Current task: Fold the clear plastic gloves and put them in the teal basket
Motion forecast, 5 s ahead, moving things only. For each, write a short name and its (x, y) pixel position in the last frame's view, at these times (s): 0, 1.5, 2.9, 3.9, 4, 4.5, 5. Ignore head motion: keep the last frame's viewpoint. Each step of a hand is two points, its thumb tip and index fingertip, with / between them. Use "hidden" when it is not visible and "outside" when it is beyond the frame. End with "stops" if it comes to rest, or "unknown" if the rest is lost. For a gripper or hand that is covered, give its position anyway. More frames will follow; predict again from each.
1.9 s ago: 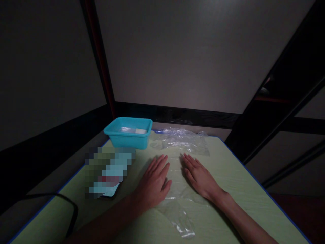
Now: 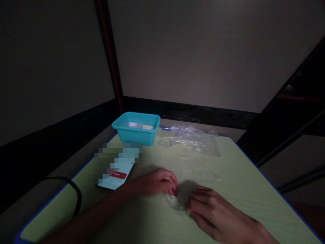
clear plastic glove: (184, 183) (186, 179) (186, 178) (191, 190) stops
left hand: (178, 189)/(177, 189) (150, 195)/(165, 171) (175, 199)/(179, 174) (180, 196)/(181, 176) (178, 190)/(181, 174) (178, 188)/(179, 174) (177, 187)/(179, 177)
right hand: (193, 213)/(189, 221) (182, 225)/(172, 182) (177, 221)/(178, 177) (195, 170)/(191, 161) (194, 166)/(191, 159) (191, 166)/(189, 156) (205, 157)/(200, 166)

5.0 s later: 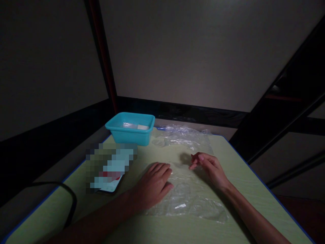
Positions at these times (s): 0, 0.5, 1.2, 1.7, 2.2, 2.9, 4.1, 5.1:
clear plastic glove: (184, 190) (183, 190) (183, 190) (183, 192) (181, 192) (179, 191) (177, 193) (182, 189)
left hand: (171, 185)/(173, 176) (170, 183)/(175, 165) (170, 184)/(174, 166) (170, 185)/(175, 167) (170, 184)/(175, 169) (170, 182)/(176, 168) (176, 201)/(174, 171) (168, 182)/(173, 169)
right hand: (198, 155)/(193, 164) (188, 161)/(184, 162) (185, 169)/(177, 162) (185, 177)/(182, 174) (182, 187)/(181, 186) (174, 203)/(172, 170) (175, 191)/(175, 167) (196, 171)/(186, 163)

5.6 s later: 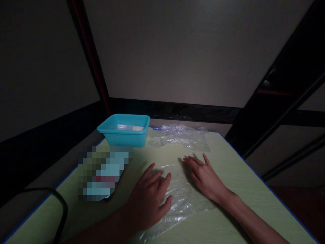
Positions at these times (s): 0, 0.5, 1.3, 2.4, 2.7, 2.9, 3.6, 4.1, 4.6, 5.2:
clear plastic glove: (179, 191) (178, 194) (176, 190) (178, 195) (177, 195) (177, 196) (179, 197) (180, 197) (181, 197) (180, 201)
left hand: (169, 193)/(174, 177) (167, 192)/(173, 181) (161, 183)/(167, 174) (165, 193)/(175, 184) (165, 192)/(173, 185) (166, 193)/(173, 186) (167, 200)/(178, 193) (171, 206)/(181, 204) (174, 234)/(189, 232) (180, 238)/outside
right hand: (193, 172)/(182, 161) (193, 173)/(182, 159) (209, 173)/(192, 168) (209, 174)/(190, 160) (211, 178)/(193, 167) (207, 174)/(190, 161) (202, 172)/(182, 157) (206, 170)/(188, 157) (204, 171)/(186, 156) (202, 167)/(188, 152)

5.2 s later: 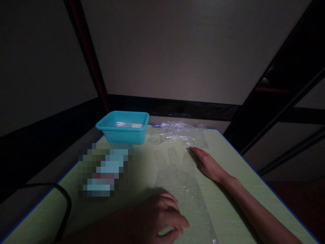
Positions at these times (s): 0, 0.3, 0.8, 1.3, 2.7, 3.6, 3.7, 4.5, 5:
left hand: (179, 230)/(189, 236) (166, 186)/(175, 179) (163, 178)/(164, 165) (154, 172)/(158, 161) (156, 177)/(160, 180) (163, 187)/(174, 171) (164, 187)/(174, 170) (164, 187)/(175, 174) (163, 183)/(171, 167)
right hand: (201, 163)/(187, 148) (195, 159)/(184, 149) (179, 170)/(179, 154) (195, 176)/(186, 169) (197, 190)/(185, 183) (191, 178)/(184, 172) (191, 179)/(185, 173) (201, 170)/(197, 172) (200, 177)/(196, 180)

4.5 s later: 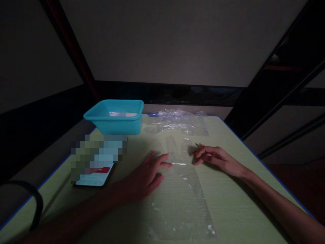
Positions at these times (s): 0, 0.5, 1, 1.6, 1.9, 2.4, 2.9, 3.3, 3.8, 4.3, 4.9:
clear plastic glove: (177, 187) (177, 187) (177, 187) (175, 187) (175, 187) (174, 187) (175, 187) (176, 184) (177, 181) stops
left hand: (162, 176)/(173, 163) (160, 173)/(168, 156) (154, 163)/(158, 153) (155, 164)/(158, 155) (155, 164)/(159, 156) (156, 166)/(160, 159) (156, 166)/(161, 169) (159, 187)/(165, 175) (159, 223)/(171, 183) (159, 192)/(175, 181) (157, 187)/(172, 177)
right hand: (200, 158)/(196, 160) (199, 165)/(195, 169) (217, 239)/(219, 238) (220, 237)/outside (221, 239)/outside (225, 236)/outside (219, 212)/(221, 222) (219, 208)/(221, 214) (214, 198)/(220, 198) (214, 192)/(218, 193) (201, 209)/(182, 171)

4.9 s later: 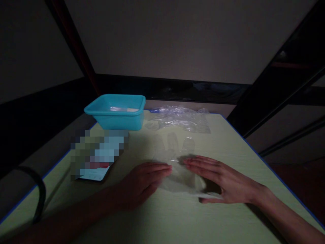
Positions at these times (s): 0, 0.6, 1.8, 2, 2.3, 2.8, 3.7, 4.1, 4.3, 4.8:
clear plastic glove: (180, 176) (178, 178) (174, 178) (175, 179) (177, 179) (179, 166) (175, 159) stops
left hand: (158, 183)/(173, 173) (163, 197)/(177, 187) (155, 178)/(164, 176) (156, 180)/(166, 181) (157, 182)/(166, 185) (156, 176)/(157, 183) (158, 163)/(160, 162) (156, 160)/(158, 154) (157, 164)/(155, 151) (157, 172)/(156, 149)
right hand: (203, 204)/(183, 167) (191, 192)/(179, 177) (195, 188)/(180, 176) (196, 191)/(181, 180) (196, 184)/(181, 181) (193, 168)/(186, 179) (186, 158)/(189, 163) (191, 160)/(190, 146) (193, 162)/(193, 147) (195, 169)/(194, 159)

